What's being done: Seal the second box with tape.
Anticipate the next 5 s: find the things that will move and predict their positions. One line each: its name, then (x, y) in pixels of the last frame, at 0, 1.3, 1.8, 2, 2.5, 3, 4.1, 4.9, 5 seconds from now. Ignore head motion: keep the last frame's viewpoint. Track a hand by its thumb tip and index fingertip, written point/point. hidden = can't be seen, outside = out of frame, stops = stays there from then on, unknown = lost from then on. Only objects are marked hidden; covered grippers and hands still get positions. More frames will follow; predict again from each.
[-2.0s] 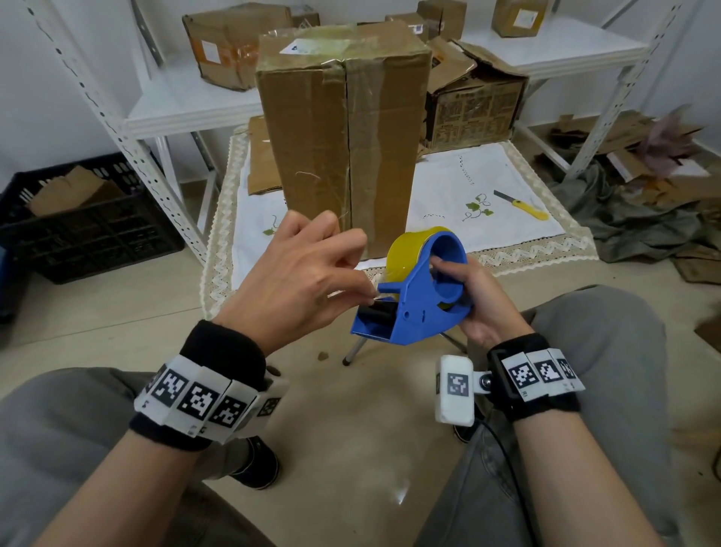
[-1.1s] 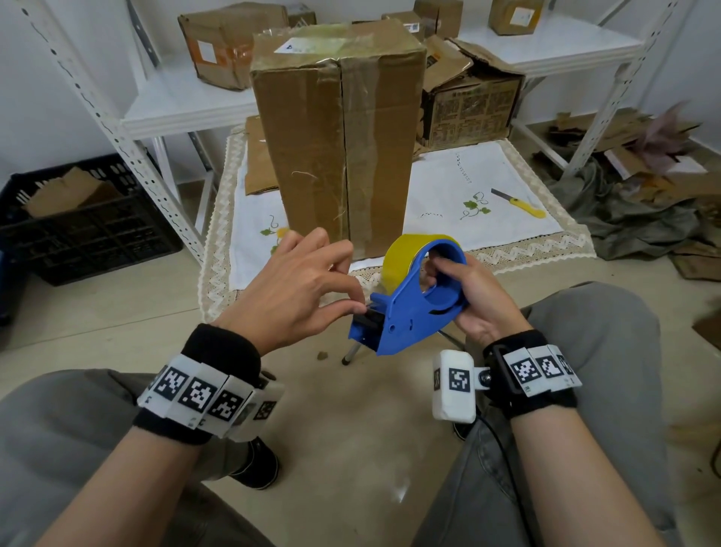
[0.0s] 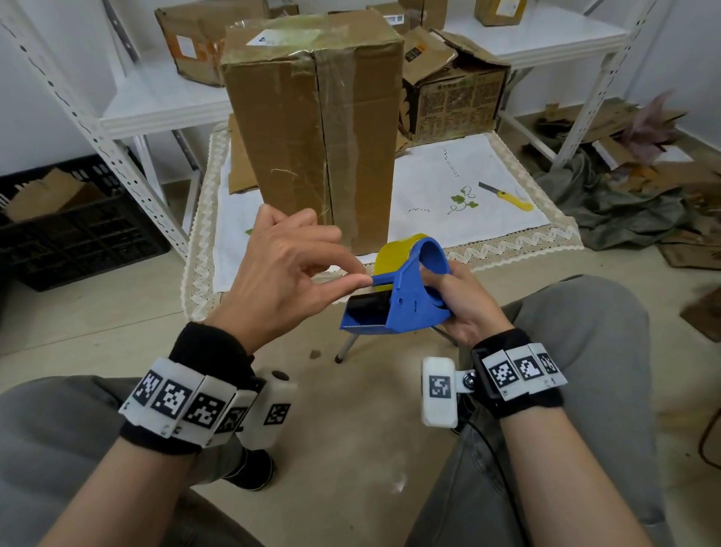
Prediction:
blue tape dispenser with yellow roll: (403, 289) (409, 278) (459, 108) (456, 68) (412, 98) (387, 120) (378, 118) (368, 116) (371, 113)
left hand: (376, 274)/(364, 278) (327, 143)/(313, 51) (330, 39)/outside (357, 34)/outside (360, 32)/outside (352, 20)/(337, 27) (302, 41)/(275, 12) (295, 67)/(287, 47) (298, 68)/(284, 50)
right hand: (412, 268)/(409, 274) (432, 245)/(431, 256) (487, 59)/(477, 55) outside/(468, 8) (436, 50)/outside (396, 60)/(379, 20) (377, 43)/(369, 16) (373, 55)/(367, 14) (378, 54)/(372, 16)

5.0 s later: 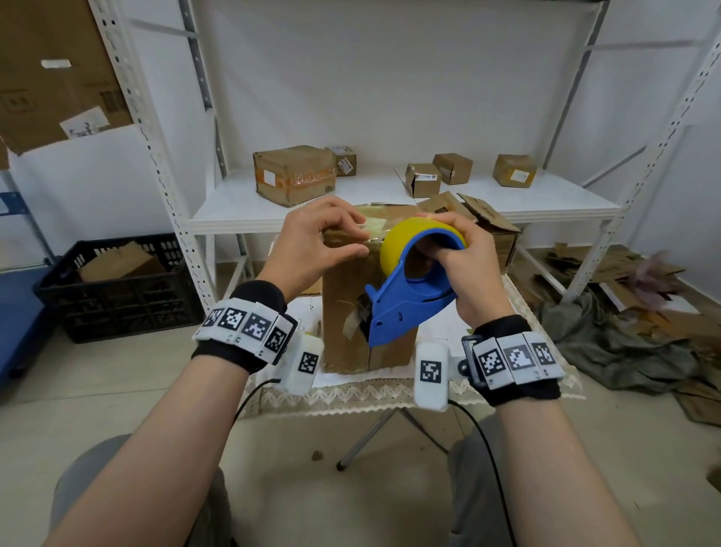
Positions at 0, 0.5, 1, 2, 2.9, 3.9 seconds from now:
blue tape dispenser with yellow roll: (412, 279) (446, 271) (454, 278) (427, 274) (426, 235) (507, 261)
left hand: (367, 248)/(360, 236) (390, 316)/(378, 252) (400, 278)/(391, 276) (363, 231)/(388, 223) (359, 207)/(362, 217) (448, 189)/(436, 194)
right hand: (422, 243)/(421, 223) (465, 243)/(470, 235) (471, 255)/(473, 248) (482, 247)/(456, 253) (439, 270)/(456, 206) (495, 281)/(534, 236)

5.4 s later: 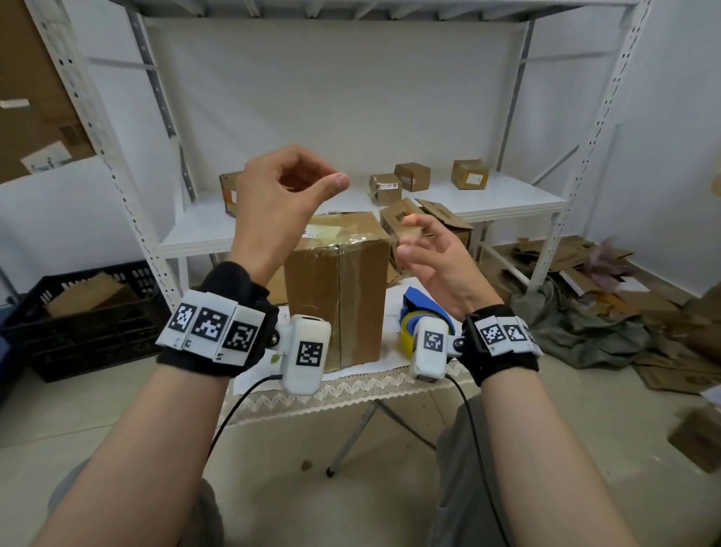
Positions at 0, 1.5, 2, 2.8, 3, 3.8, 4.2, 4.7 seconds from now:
strip of clear tape: (374, 212) (334, 234) (334, 233) (322, 235) (321, 236) (331, 237) stops
left hand: (347, 175)/(335, 176) (305, 242)/(285, 244) (291, 235)/(284, 251) (312, 247)/(276, 235) (297, 240)/(277, 250) (333, 246)/(328, 232) (286, 242)/(282, 236) (285, 248)/(276, 251)
right hand: (400, 247)/(406, 221) (371, 229)/(397, 199) (375, 220)/(390, 202) (370, 227)/(361, 208) (370, 227)/(359, 210) (341, 244)/(345, 220) (378, 235)/(385, 213) (381, 235)/(389, 214)

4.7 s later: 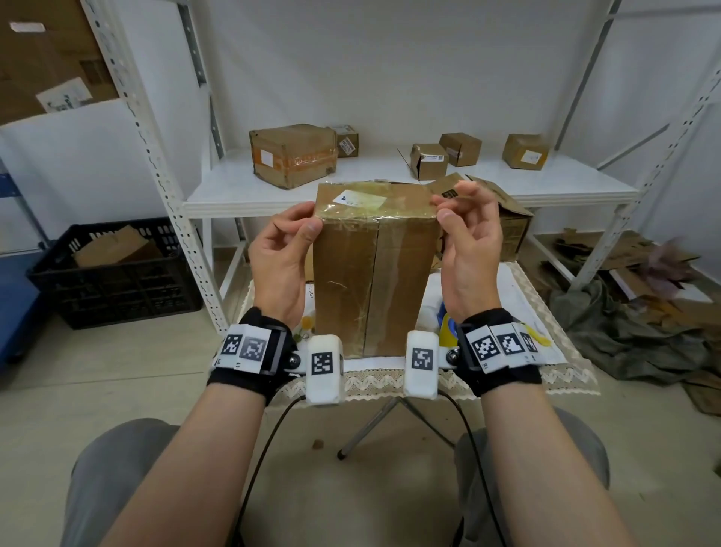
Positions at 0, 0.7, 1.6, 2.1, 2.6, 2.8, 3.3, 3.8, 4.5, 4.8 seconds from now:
tall brown cardboard box: (374, 268) (374, 268) (366, 271) (343, 249) (319, 222) (319, 223) (366, 264) (347, 281) (360, 276) (360, 276)
strip of clear tape: (377, 213) (376, 212) (372, 216) (314, 180) (210, 212) hidden hidden hidden hidden hidden
left hand: (322, 223)/(311, 226) (316, 201)/(318, 194) (351, 225)/(343, 208) (294, 195)/(285, 183) (218, 232)/(219, 221) (225, 243)/(236, 247) (304, 291)/(324, 314) (315, 192)/(314, 191) (316, 210)/(305, 206) (304, 206)/(291, 216)
right hand: (439, 217)/(454, 191) (445, 210)/(458, 193) (408, 268)/(400, 286) (424, 275)/(417, 282) (414, 240)/(448, 207) (415, 228)/(444, 199) (422, 185)/(433, 156) (397, 204)/(418, 176) (459, 202)/(454, 195) (475, 307)/(493, 292)

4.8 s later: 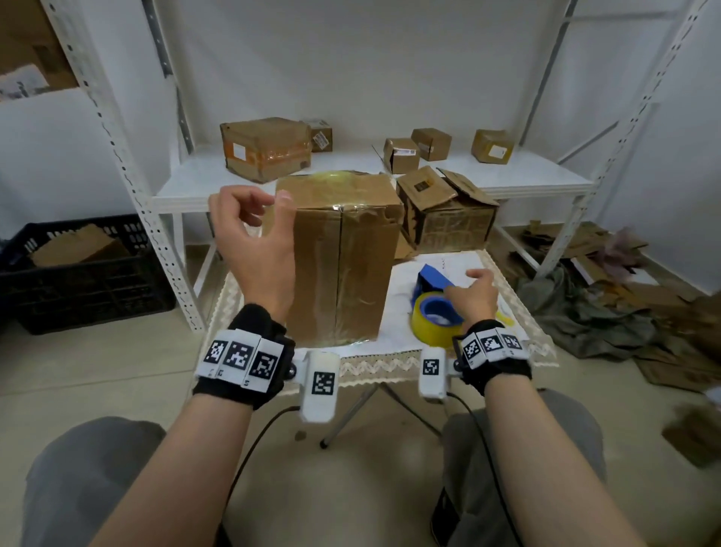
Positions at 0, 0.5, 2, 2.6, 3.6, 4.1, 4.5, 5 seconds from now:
blue tape dispenser with yellow roll: (435, 307) (450, 303) (456, 380) (412, 380) (422, 382) (441, 365) (477, 344) (458, 323)
strip of clear tape: hidden hidden hidden (346, 316) (359, 316) (397, 330) (409, 299) (404, 291)
left hand: (281, 193)/(269, 202) (325, 231)/(322, 242) (386, 315)/(387, 322) (318, 300)/(317, 306) (343, 269)/(329, 272) (412, 305)/(396, 305) (424, 261)/(408, 248) (410, 251)/(390, 241)
right hand: (448, 292)/(464, 277) (470, 314)/(471, 295) (447, 355)/(447, 310) (410, 365)/(426, 311) (405, 371)/(422, 316) (419, 345)/(444, 315) (462, 324)/(473, 319) (456, 308)/(471, 313)

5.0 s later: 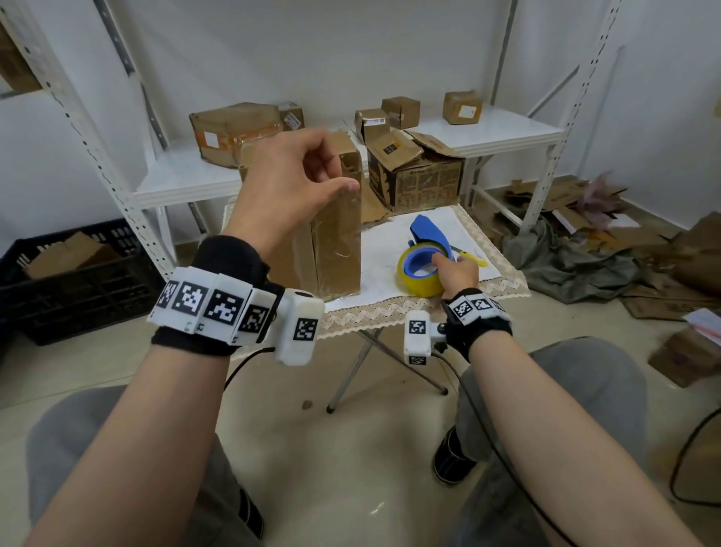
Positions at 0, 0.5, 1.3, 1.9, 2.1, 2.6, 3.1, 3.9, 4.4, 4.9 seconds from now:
blue tape dispenser with yellow roll: (425, 258) (405, 262) (405, 262) (405, 262) (405, 262) (405, 262) (405, 262) (405, 262) hidden hidden
strip of clear tape: (359, 221) (371, 229) (310, 160) (303, 162) (302, 162) (299, 157) (296, 153) (299, 145) (298, 149) (300, 154)
left hand: (359, 183)/(340, 176) (365, 175)/(345, 169) (246, 155)/(234, 146) (250, 170)/(230, 155) (261, 170)/(232, 154) (279, 160)/(236, 153) (273, 161)/(233, 151) (274, 154)/(237, 138) (272, 161)/(238, 144) (277, 155)/(245, 151)
right hand: (429, 253)/(445, 258) (428, 233)/(433, 223) (375, 145)/(395, 98) (362, 160)/(377, 107) (357, 160)/(372, 106) (331, 154)/(358, 100) (324, 150)/(351, 88) (328, 147)/(354, 100) (333, 145)/(359, 103) (323, 144)/(347, 96)

